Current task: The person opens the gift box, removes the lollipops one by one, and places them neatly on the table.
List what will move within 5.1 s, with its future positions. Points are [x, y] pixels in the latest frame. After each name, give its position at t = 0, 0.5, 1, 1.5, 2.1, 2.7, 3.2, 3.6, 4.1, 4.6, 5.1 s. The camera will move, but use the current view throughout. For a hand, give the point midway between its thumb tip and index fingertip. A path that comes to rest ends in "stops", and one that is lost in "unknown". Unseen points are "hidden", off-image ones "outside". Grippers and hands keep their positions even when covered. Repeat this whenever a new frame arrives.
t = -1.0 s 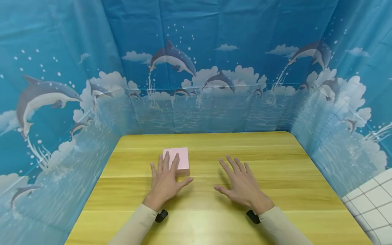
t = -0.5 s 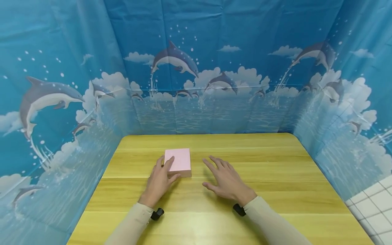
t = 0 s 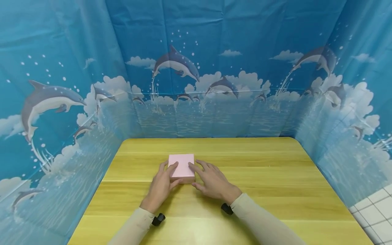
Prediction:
pink box lid: [181, 165] [188, 169] [195, 174] [204, 176] [212, 178] [214, 178] [214, 177] [214, 178] [214, 176] [214, 172] [206, 165]
pink gift box base: [182, 179] [187, 183] [196, 189] [205, 191] [215, 192] [223, 192] stops
left hand: [185, 170] [190, 175] [198, 179] [207, 182] [215, 185] [213, 181] [210, 178] [210, 178] [210, 176] [209, 172] [203, 166]
right hand: [196, 173] [200, 177] [208, 182] [217, 185] [225, 185] [229, 178] [229, 177] [229, 177] [229, 176] [229, 171] [223, 160]

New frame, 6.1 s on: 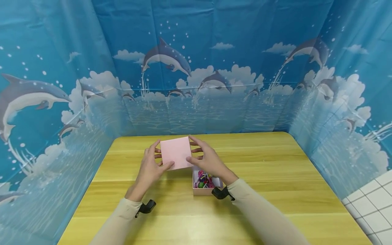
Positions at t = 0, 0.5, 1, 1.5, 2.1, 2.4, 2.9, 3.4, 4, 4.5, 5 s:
pink box lid: [176, 153] [169, 152] [167, 157] [167, 162] [168, 166] stops
left hand: [172, 151] [166, 150] [165, 156] [163, 167] [163, 169] [176, 167] [198, 173] [207, 174] stops
right hand: [193, 146] [187, 150] [184, 156] [182, 167] [185, 165] [191, 162] [204, 167] [208, 175] [208, 177] [210, 175] [210, 168]

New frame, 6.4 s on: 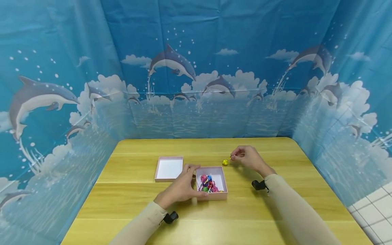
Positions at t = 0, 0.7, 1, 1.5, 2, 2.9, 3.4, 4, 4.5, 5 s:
right hand: [238, 157] [241, 161] [242, 163] [242, 163] [242, 160] [229, 158] [216, 166] [215, 179] [219, 185] [219, 186]

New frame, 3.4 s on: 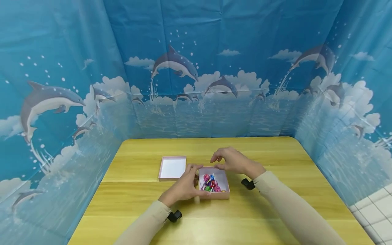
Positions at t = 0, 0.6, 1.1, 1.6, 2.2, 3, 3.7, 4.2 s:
right hand: [219, 166] [218, 178] [221, 184] [222, 185] [221, 186] [220, 184] [220, 181] [220, 178]

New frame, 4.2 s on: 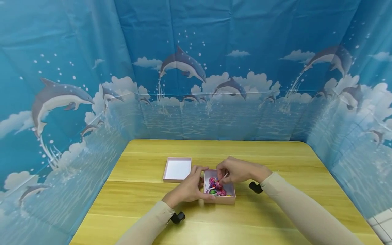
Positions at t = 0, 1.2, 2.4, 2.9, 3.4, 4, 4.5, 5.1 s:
pink lollipop: [219, 186] [219, 176] [226, 167] [230, 163] [236, 164] [238, 169] stops
right hand: [226, 182] [229, 176] [234, 167] [235, 162] [242, 164] [244, 170] stops

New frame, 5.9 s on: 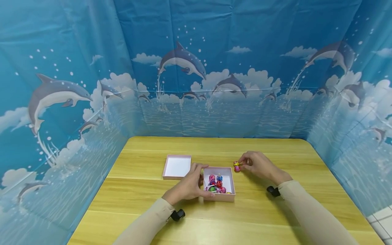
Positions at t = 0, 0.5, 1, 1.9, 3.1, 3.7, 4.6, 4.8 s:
blue lollipop: [219, 178] [219, 178] [219, 178] [218, 178] [217, 173] [219, 169] [224, 166] [227, 166]
right hand: [245, 166] [235, 167] [224, 176] [222, 177] [223, 171] [227, 170] [234, 167] [236, 167]

